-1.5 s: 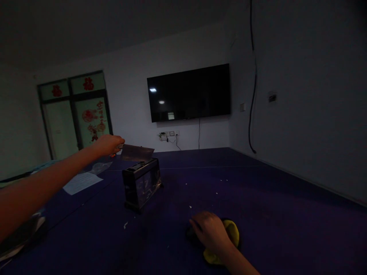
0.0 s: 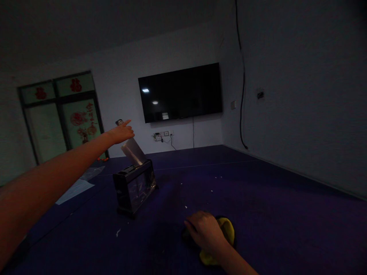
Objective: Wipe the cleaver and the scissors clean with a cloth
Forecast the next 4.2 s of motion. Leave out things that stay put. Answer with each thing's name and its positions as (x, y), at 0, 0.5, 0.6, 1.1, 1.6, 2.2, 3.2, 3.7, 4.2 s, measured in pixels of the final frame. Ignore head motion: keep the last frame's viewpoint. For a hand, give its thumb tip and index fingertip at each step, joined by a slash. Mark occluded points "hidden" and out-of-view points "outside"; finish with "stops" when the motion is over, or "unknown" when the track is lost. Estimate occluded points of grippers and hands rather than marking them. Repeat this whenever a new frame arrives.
steel cleaver: (131, 148) (138, 152) (140, 156) (142, 150) (142, 155) stops
black-handled scissors: (132, 154) (132, 154) (132, 154) (132, 154) (135, 157) (136, 125) (182, 212) (185, 206) (188, 207)
yellow and dark gray cloth: (217, 239) (217, 239) (217, 239) (217, 239) (217, 239) (216, 238) (201, 234) (193, 232) (193, 234)
left hand: (127, 135)/(129, 141) (139, 141)/(140, 147) (142, 145)/(143, 151) (146, 161)/(147, 165) (141, 157)/(133, 157) (144, 116)/(141, 113) (193, 250)/(193, 250) (193, 247)/(198, 243) (192, 233)/(191, 230)
right hand: (187, 223)/(189, 229) (189, 221)/(191, 227) (188, 221)/(191, 227) (189, 222)/(191, 228) (188, 222)/(191, 228) (184, 245)/(186, 228) unknown

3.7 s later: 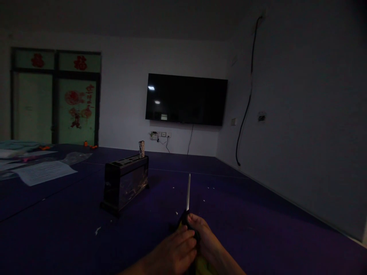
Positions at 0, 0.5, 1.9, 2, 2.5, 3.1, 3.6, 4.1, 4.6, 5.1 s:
left hand: (191, 260)/(197, 256) (192, 243)/(187, 239) (187, 237)/(185, 241) (186, 238)/(185, 240) (189, 242)/(186, 242) (189, 242)/(187, 242) (191, 244)/(188, 242) (187, 240)/(186, 241) stops
right hand: (188, 219)/(188, 225) (188, 215)/(186, 219) (185, 218)/(181, 223) (184, 219)/(179, 222) (184, 220)/(183, 225) (184, 220)/(180, 224) (185, 217)/(182, 225) (184, 222)/(179, 224) stops

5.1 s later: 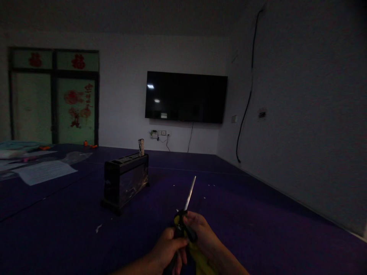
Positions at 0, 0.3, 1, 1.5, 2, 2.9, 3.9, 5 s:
black-handled scissors: (184, 215) (185, 214) (185, 215) (186, 215) (190, 221) stops
yellow and dark gray cloth: (193, 245) (193, 245) (193, 246) (194, 245) (198, 239) (198, 240) (198, 241) (200, 242)
left hand: (188, 238)/(186, 239) (188, 238)/(187, 239) (186, 240)/(188, 239) (186, 240)/(187, 239) (191, 245)/(190, 246) (192, 246)/(189, 244) (193, 245)/(191, 246) (192, 248)/(190, 247)
right hand: (183, 219)/(179, 220) (182, 224)/(180, 219) (182, 222)/(180, 221) (183, 219)/(182, 220) (194, 207)/(192, 209) (192, 207)/(188, 208) (191, 207)/(188, 209) (196, 204)/(192, 211)

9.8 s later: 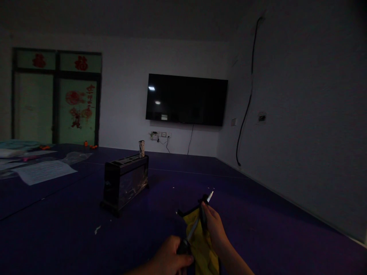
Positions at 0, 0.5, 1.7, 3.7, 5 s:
right hand: (202, 203)/(197, 208) (200, 204)/(196, 210) (208, 202)/(202, 206) (212, 201)/(206, 207) unknown

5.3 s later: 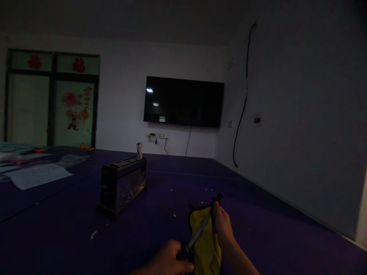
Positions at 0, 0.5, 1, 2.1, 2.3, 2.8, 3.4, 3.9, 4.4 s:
left hand: (195, 271)/(183, 268) (189, 270)/(182, 266) (190, 270)/(185, 266) (190, 273)/(184, 267) (191, 273)/(185, 268) outside/(183, 269) stops

